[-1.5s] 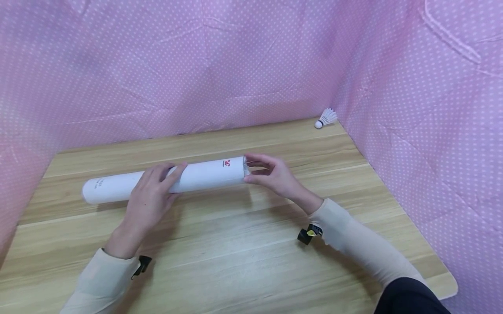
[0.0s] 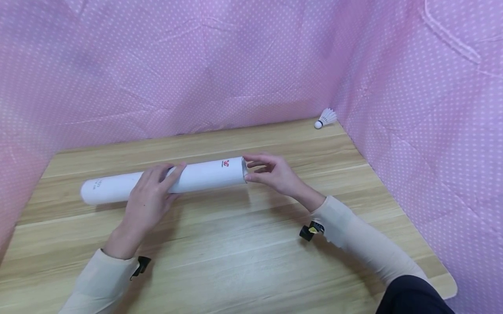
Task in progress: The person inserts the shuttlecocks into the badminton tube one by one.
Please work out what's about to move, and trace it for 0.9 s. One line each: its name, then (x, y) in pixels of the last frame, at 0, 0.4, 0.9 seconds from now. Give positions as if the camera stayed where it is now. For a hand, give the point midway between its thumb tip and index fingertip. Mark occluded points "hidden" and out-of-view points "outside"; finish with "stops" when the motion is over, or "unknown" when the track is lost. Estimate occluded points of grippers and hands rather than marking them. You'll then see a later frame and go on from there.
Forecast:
right hand: (242, 168) (244, 165) (283, 142)

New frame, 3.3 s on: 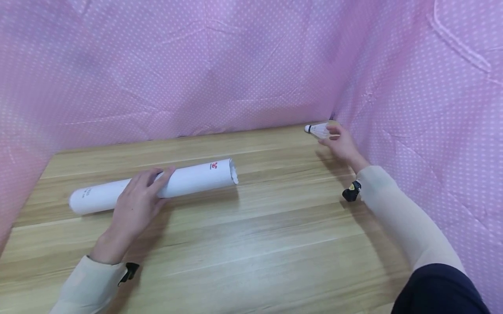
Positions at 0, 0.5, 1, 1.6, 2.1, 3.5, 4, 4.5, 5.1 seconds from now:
white feather shuttlecock: (318, 131) (318, 129) (317, 129) (315, 130) (316, 129) (317, 133) (317, 134) (307, 146) (307, 144)
right hand: (323, 133) (326, 127) (324, 127) (322, 129) (322, 127) (322, 128) (322, 131) (315, 141) (313, 139)

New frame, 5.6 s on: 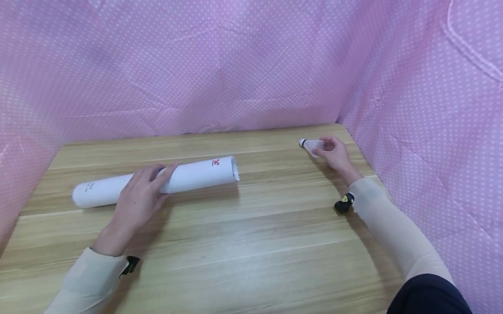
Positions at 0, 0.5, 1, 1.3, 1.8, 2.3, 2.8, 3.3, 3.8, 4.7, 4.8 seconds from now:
white badminton tube: (156, 182) (156, 182) (157, 182) (157, 182) (157, 182) (157, 181) (156, 180) (157, 177) (163, 175) (168, 176) (168, 176)
white feather shuttlecock: (312, 146) (312, 146) (311, 146) (310, 146) (311, 146) (312, 146) (309, 146) (291, 152) (263, 165) (251, 165) (251, 165)
left hand: (166, 182) (166, 182) (168, 182) (167, 182) (167, 181) (167, 181) (168, 180) (169, 177) (175, 176) stops
right hand: (317, 144) (319, 144) (317, 143) (315, 144) (313, 147) (315, 146) (314, 145) (299, 153) (272, 165) (251, 162) (251, 162)

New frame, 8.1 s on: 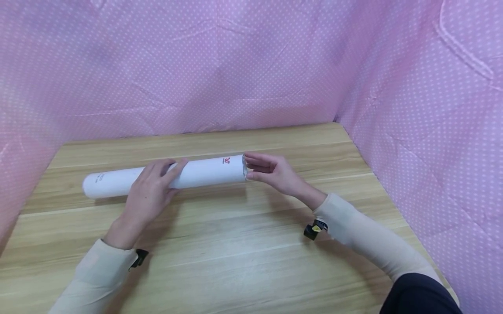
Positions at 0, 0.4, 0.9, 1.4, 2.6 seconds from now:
white badminton tube: (166, 176) (166, 175) (167, 176) (165, 176) (158, 159)
left hand: (178, 176) (178, 176) (179, 176) (178, 176) (174, 158)
right hand: (244, 165) (244, 166) (244, 165) (243, 166) (265, 156)

